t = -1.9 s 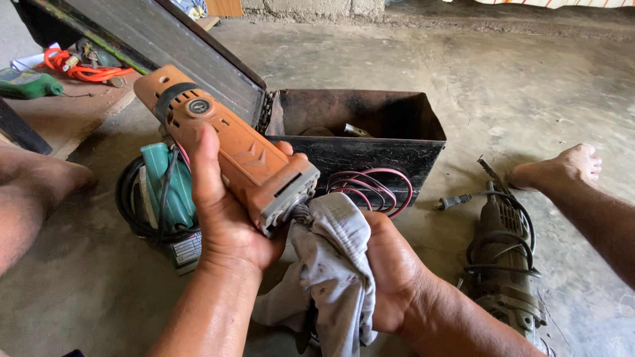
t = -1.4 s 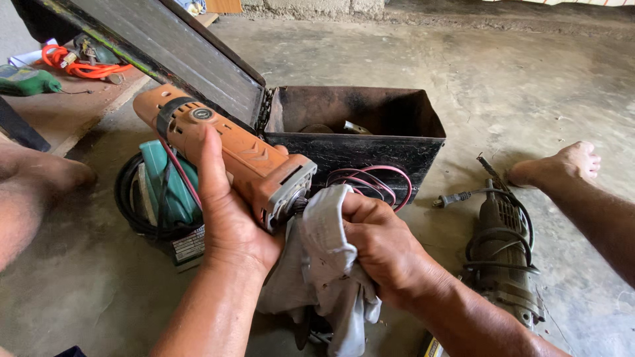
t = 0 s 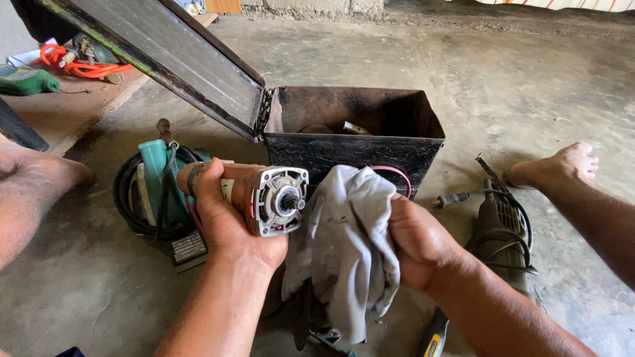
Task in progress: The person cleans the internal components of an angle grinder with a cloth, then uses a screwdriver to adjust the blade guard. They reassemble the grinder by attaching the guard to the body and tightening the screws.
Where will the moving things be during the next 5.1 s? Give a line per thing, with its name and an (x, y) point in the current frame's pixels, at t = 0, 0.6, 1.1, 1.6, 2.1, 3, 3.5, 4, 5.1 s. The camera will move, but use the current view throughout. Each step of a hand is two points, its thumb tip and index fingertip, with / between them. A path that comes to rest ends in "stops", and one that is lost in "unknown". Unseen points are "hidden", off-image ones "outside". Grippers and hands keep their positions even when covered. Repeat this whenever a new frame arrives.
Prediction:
orange angle grinder body: (245, 193) (239, 175) (230, 164) (228, 176) (230, 180) (229, 180) (226, 185) (231, 193) (235, 192)
light gray cloth: (343, 246) (333, 267) (323, 275) (331, 270) (332, 271) (323, 270) (330, 269) (323, 271) (343, 260)
left hand: (215, 160)/(241, 163) (226, 146)/(262, 153) (240, 143)/(266, 158) (216, 147)/(256, 156) (222, 147)/(261, 159) (233, 157)/(252, 162) (227, 159)/(246, 167) (222, 165)/(245, 170) (221, 161)/(241, 166)
right hand: (361, 198)/(334, 199) (334, 217)/(315, 228) (326, 220)/(294, 231) (348, 202)/(319, 213) (330, 227)/(306, 225) (329, 229)/(305, 229) (351, 203)/(324, 218) (318, 220)/(306, 224) (365, 200)/(341, 210)

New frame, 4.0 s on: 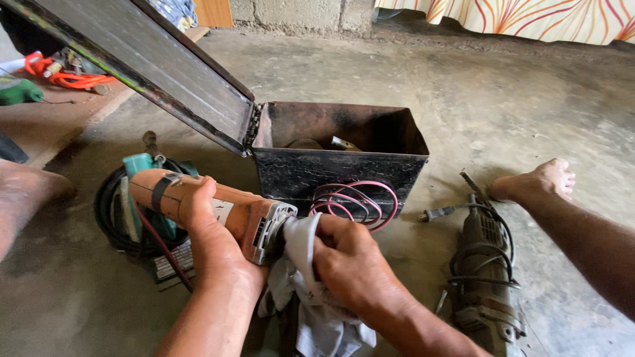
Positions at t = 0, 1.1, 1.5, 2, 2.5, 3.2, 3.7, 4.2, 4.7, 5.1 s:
orange angle grinder body: (214, 210) (218, 209) (222, 200) (216, 187) (214, 177) (216, 181) (220, 192) (215, 187) (213, 190) (215, 194)
light gray cloth: (307, 290) (327, 277) (317, 288) (314, 294) (313, 291) (310, 292) (311, 285) (307, 291) (305, 294) (314, 286)
left hand: (206, 182)/(229, 187) (204, 178)/(225, 183) (210, 171)/(245, 175) (200, 162)/(238, 161) (220, 157)/(246, 163) (216, 158)/(247, 165) (153, 166)/(243, 163) (138, 164)/(244, 160) (155, 164)/(241, 164) (152, 167)/(232, 157)
right hand: (302, 237)/(290, 242) (350, 216)/(326, 227) (317, 239)/(301, 236) (321, 238)/(296, 244) (315, 236)/(289, 247) (322, 231)/(288, 241) (320, 231)/(295, 238) (293, 252)/(280, 251) (301, 238)/(278, 252) (318, 232)/(290, 244)

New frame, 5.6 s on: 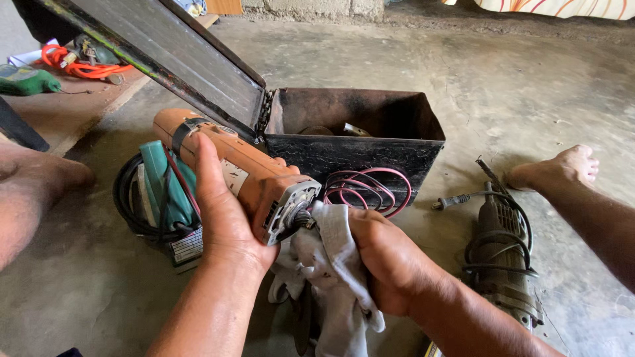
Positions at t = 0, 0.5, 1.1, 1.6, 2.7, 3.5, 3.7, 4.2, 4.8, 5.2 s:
orange angle grinder body: (240, 174) (237, 174) (242, 182) (246, 192) (250, 198) (257, 197) (257, 196) (253, 198) (255, 206) (253, 208)
light gray cloth: (327, 276) (322, 276) (323, 282) (326, 281) (323, 279) (329, 265) (326, 273) (323, 284) (311, 262) (317, 276)
left hand: (188, 140)/(262, 149) (188, 141)/(264, 155) (196, 145)/(267, 163) (208, 159)/(266, 168) (205, 164)/(262, 169) (205, 175)/(273, 168) (207, 170)/(282, 171) (203, 171)/(274, 169) (207, 179)/(259, 172) (208, 178)/(262, 175)
right hand: (328, 218)/(302, 226) (324, 228)/(298, 226) (332, 221)/(302, 230) (329, 218)/(309, 225) (328, 214)/(306, 226) (320, 218)/(299, 242) (313, 219)/(297, 235) (319, 214)/(306, 237) (314, 225)/(316, 224) (310, 235)/(317, 230)

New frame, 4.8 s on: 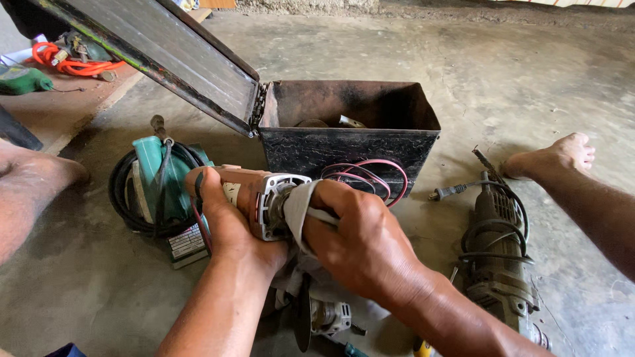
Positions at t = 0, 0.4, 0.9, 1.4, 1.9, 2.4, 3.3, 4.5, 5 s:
orange angle grinder body: (250, 199) (248, 201) (245, 198) (250, 190) (250, 195) (245, 189) (239, 184) (246, 187) (247, 190)
light gray cloth: (307, 253) (313, 266) (312, 266) (324, 261) (316, 264) (326, 264) (323, 268) (308, 258) (338, 241)
left hand: (201, 173)/(253, 165) (202, 172)/(257, 168) (199, 171)/(255, 166) (196, 161)/(274, 155) (201, 169)/(263, 162) (197, 159)/(275, 163) (192, 153)/(268, 161) (194, 156)/(262, 160) (193, 165)/(247, 156)
right hand: (308, 216)/(311, 215) (305, 226)/(312, 221) (315, 225)/(317, 228) (311, 198)/(304, 220) (305, 212)/(303, 209) (309, 199)/(297, 222) (307, 210)/(301, 221) (319, 234)/(317, 234) (355, 174)/(329, 191)

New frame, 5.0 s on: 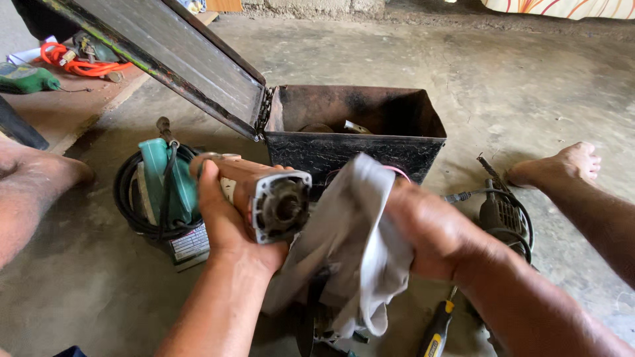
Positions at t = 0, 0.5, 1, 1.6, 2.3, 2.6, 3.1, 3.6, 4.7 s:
orange angle grinder body: (254, 194) (260, 191) (256, 188) (253, 190) (254, 193) (252, 190) (240, 189) (247, 203) (264, 197)
light gray cloth: (345, 248) (341, 274) (327, 281) (324, 276) (330, 281) (331, 278) (321, 271) (352, 253) (332, 266)
left hand: (201, 169)/(254, 161) (212, 156)/(275, 159) (208, 156)/(282, 168) (203, 159)/(275, 167) (207, 162)/(281, 172) (205, 158)/(275, 164) (224, 167)/(270, 174) (215, 170)/(247, 173) (225, 181)/(272, 171)
right hand: (363, 181)/(336, 198) (330, 232)/(313, 247) (309, 242)/(309, 246) (304, 232)/(295, 246) (306, 228)/(301, 243) (317, 223)/(305, 238) (305, 229)/(312, 232) (367, 196)/(353, 219) (315, 220)/(312, 223)

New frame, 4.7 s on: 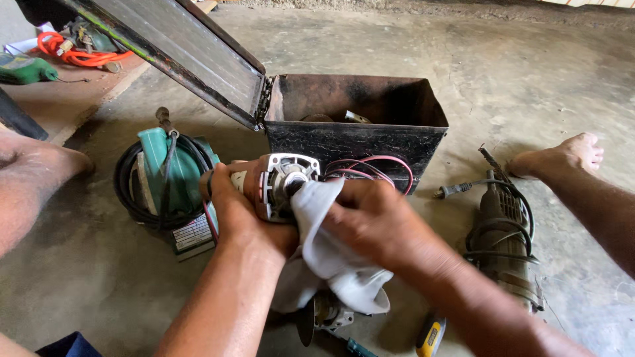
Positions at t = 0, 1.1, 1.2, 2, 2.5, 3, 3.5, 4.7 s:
orange angle grinder body: (262, 185) (269, 187) (267, 185) (253, 176) (254, 180) (259, 181) (270, 182) (278, 216)
light gray cloth: (330, 253) (332, 260) (347, 254) (414, 217) (388, 239) stops
grinder gear head with disc: (323, 314) (323, 314) (323, 314) (323, 314) (307, 309) (328, 240) (409, 152) (420, 150)
left hand: (222, 169)/(270, 159) (228, 159)/(247, 166) (225, 172)/(252, 153) (217, 158)/(235, 141) (209, 158)/(228, 150) (214, 140)/(225, 168) (227, 144)/(280, 146) (288, 197)/(287, 210)
right hand: (313, 208)/(310, 211) (315, 221)/(311, 230) (333, 214)/(322, 217) (470, 175)/(475, 180) (321, 337)/(314, 279) (339, 262)/(337, 243) (437, 141)/(389, 157) (443, 138)/(400, 152)

